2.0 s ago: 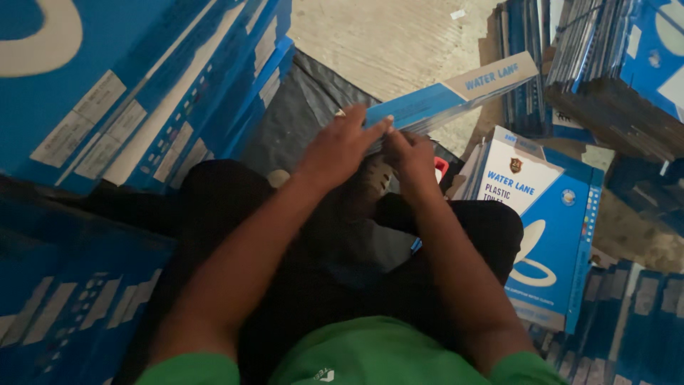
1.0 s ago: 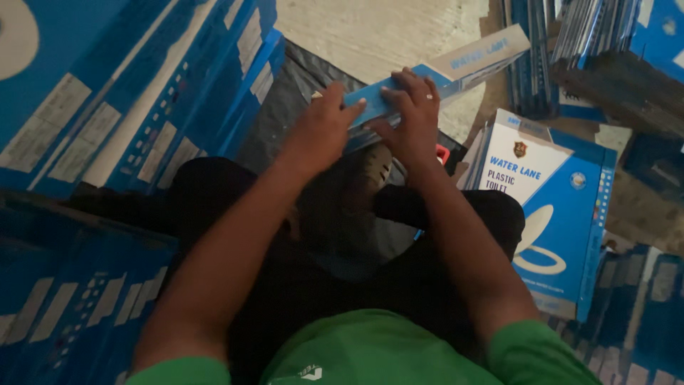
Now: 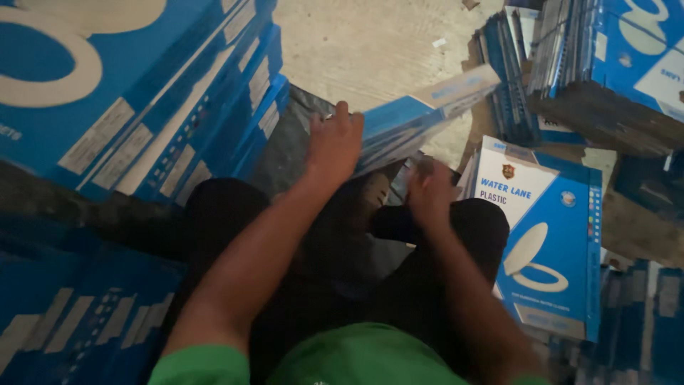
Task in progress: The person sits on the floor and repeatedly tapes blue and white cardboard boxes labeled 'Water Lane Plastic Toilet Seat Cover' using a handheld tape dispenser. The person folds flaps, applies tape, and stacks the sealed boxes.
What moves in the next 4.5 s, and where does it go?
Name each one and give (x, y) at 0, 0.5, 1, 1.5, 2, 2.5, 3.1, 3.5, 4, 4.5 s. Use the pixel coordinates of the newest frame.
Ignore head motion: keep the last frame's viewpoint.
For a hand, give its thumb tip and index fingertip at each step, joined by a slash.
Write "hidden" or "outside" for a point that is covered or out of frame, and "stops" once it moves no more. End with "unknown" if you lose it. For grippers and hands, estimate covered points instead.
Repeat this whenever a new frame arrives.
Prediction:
blue and white Water Lane cardboard box: (411, 123) (397, 71) outside outside outside outside hidden hidden hidden hidden
blue and white Water Lane cardboard box: (537, 235) (537, 235) (537, 235) (537, 235) (537, 235) (537, 235) (537, 235) (566, 259) (558, 265) outside
left hand: (351, 133)/(354, 123) (348, 74)/(331, 37) outside outside (200, 94)/(199, 44) (88, 134)/(33, 69) (249, 159)/(239, 140) (291, 175)/(280, 177) (295, 168)/(282, 169) (321, 172)/(310, 156)
right hand: (412, 170)/(425, 159) (391, 224)/(394, 216) (378, 221)/(375, 214) (375, 220)/(376, 212) (377, 222)/(378, 213) (382, 218)/(384, 211) (453, 206)/(464, 201) (489, 315)/(483, 330) (486, 334)/(483, 335) (631, 366)/(659, 367)

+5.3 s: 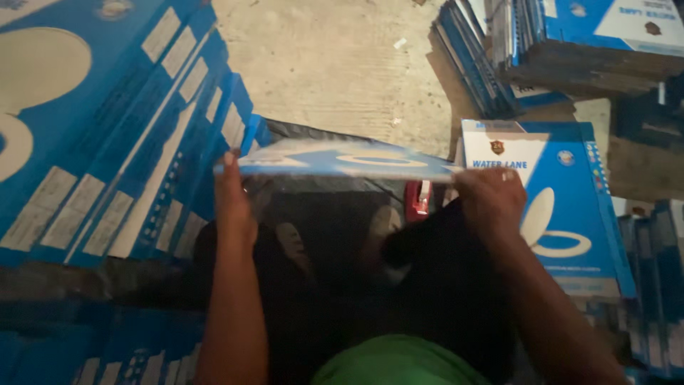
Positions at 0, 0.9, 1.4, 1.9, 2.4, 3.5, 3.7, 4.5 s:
blue and white Water Lane cardboard box: (347, 163) (331, 157) (322, 157) (324, 158) (320, 162) (347, 154) (348, 153) (343, 147)
left hand: (233, 166)/(238, 157) (261, 143)/(235, 148) (274, 149)/(245, 144) (298, 170)/(241, 138) (306, 171)/(275, 131) (276, 167)/(263, 153) (279, 174)/(264, 155) (275, 168)/(255, 149)
right hand: (456, 183)/(456, 181) (402, 168)/(408, 128) (387, 156)/(397, 133) (357, 151)/(361, 141) (347, 140)/(343, 130) (435, 160)/(436, 128) (430, 159)/(430, 131) (421, 156)/(431, 124)

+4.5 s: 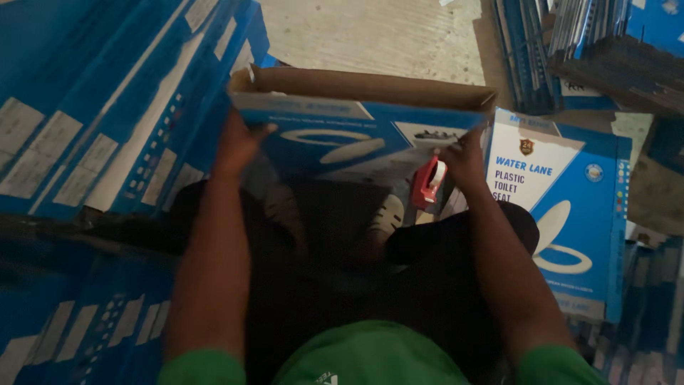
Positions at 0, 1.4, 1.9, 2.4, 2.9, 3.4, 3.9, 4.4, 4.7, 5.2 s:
blue and white Water Lane cardboard box: (358, 128) (359, 137) (354, 131) (355, 130) (355, 131) (368, 138) (356, 140) (357, 143) (362, 140) (370, 136)
left hand: (275, 127)/(257, 99) (265, 109)/(235, 93) (266, 102)/(243, 82) (265, 101)/(253, 79) (307, 138)/(288, 93) (325, 144)/(330, 103) (391, 146)/(404, 102) (391, 135)/(416, 111) (394, 141)/(413, 116) (406, 144)/(436, 119)
right hand: (437, 150)/(459, 119) (452, 129)/(486, 113) (417, 117)/(459, 72) (341, 121)/(337, 93) (353, 142)/(339, 118) (419, 154)/(435, 109) (418, 146)/(420, 107) (423, 134)/(425, 106) (444, 137)/(457, 114) (482, 143)/(484, 130)

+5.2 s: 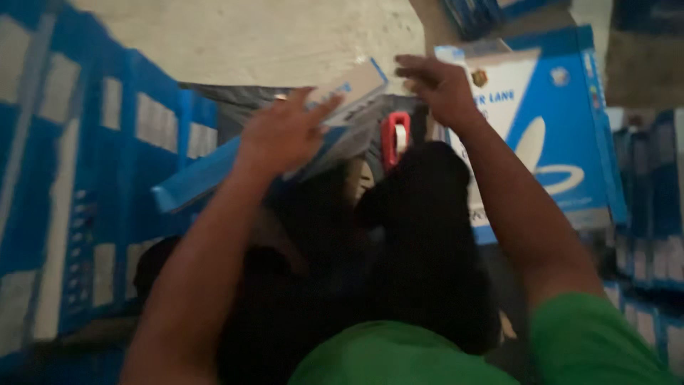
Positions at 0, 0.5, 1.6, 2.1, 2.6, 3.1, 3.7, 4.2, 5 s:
blue and white Water Lane cardboard box: (283, 144) (303, 122) (315, 116) (314, 111) (313, 109) (311, 110) (308, 119) (299, 135) (302, 140)
left hand: (324, 134)/(340, 95) (326, 116)/(331, 89) (346, 110)/(352, 87) (343, 108)/(346, 83) (338, 106)/(343, 83) (332, 104)/(332, 81) (339, 110)/(344, 84) (343, 120)/(353, 98) (350, 117)/(355, 94)
right hand: (410, 88)/(406, 74) (414, 172)/(421, 165) (410, 154)/(409, 158) (409, 150)/(406, 154) (406, 166)/(404, 166) (406, 177)/(405, 178) (425, 165)/(416, 167) (400, 90)/(397, 95) (382, 86)/(377, 96)

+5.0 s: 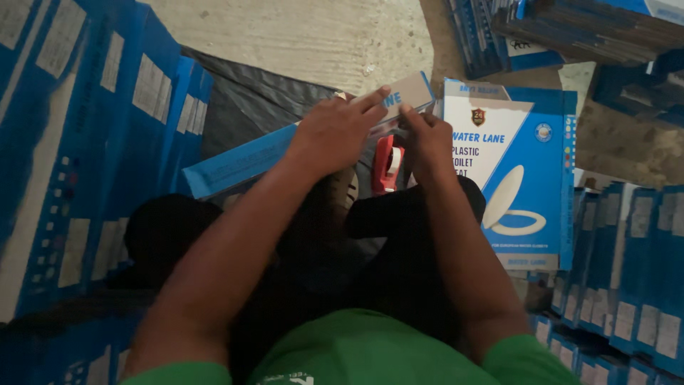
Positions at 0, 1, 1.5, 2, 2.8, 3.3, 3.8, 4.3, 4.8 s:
blue and white Water Lane cardboard box: (312, 139) (313, 146) (311, 143) (309, 139) (315, 122) (321, 108) (314, 119) (332, 120) (328, 118)
left hand: (370, 130)/(381, 108) (356, 144)/(401, 102) (362, 144)/(401, 104) (364, 134)/(379, 83) (290, 150)/(281, 103) (316, 131)/(306, 96) (304, 125)/(310, 96) (320, 131)/(322, 107) (317, 135)/(322, 108)
right hand: (408, 106)/(399, 114) (395, 127)/(415, 125) (400, 128)/(422, 79) (398, 106)/(411, 82) (374, 67)/(391, 10) (315, 125)/(299, 90) (433, 183)/(436, 178) (394, 185)/(396, 186) (396, 173)/(398, 174)

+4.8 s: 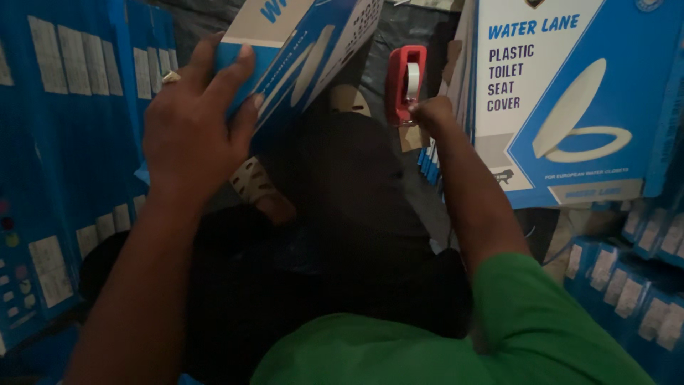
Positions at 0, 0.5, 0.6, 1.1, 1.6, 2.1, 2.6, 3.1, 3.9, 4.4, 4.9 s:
blue and white Water Lane cardboard box: (262, 70) (265, 67) (263, 65) (253, 68) (254, 75) (235, 71) (232, 52) (219, 55) (233, 52) (219, 64) (231, 58)
left hand: (252, 100)/(244, 54) (256, 96)/(246, 52) (256, 94)/(242, 52) (244, 80)/(230, 49) (238, 84)/(230, 59) (231, 88)/(217, 51) (230, 106)/(218, 52) (212, 110)/(206, 63) (228, 119)/(215, 41) (232, 123)/(217, 44) (223, 116)/(206, 44)
right hand: (409, 107)/(411, 108) (413, 109)/(412, 113) (412, 107)/(411, 109) (410, 130)/(416, 133) (410, 129)/(413, 131) (419, 124)/(416, 123) (390, 58)/(381, 50) (264, 41)/(271, 47) (267, 47)/(288, 62) (319, 62)/(339, 38) (289, 80)/outside

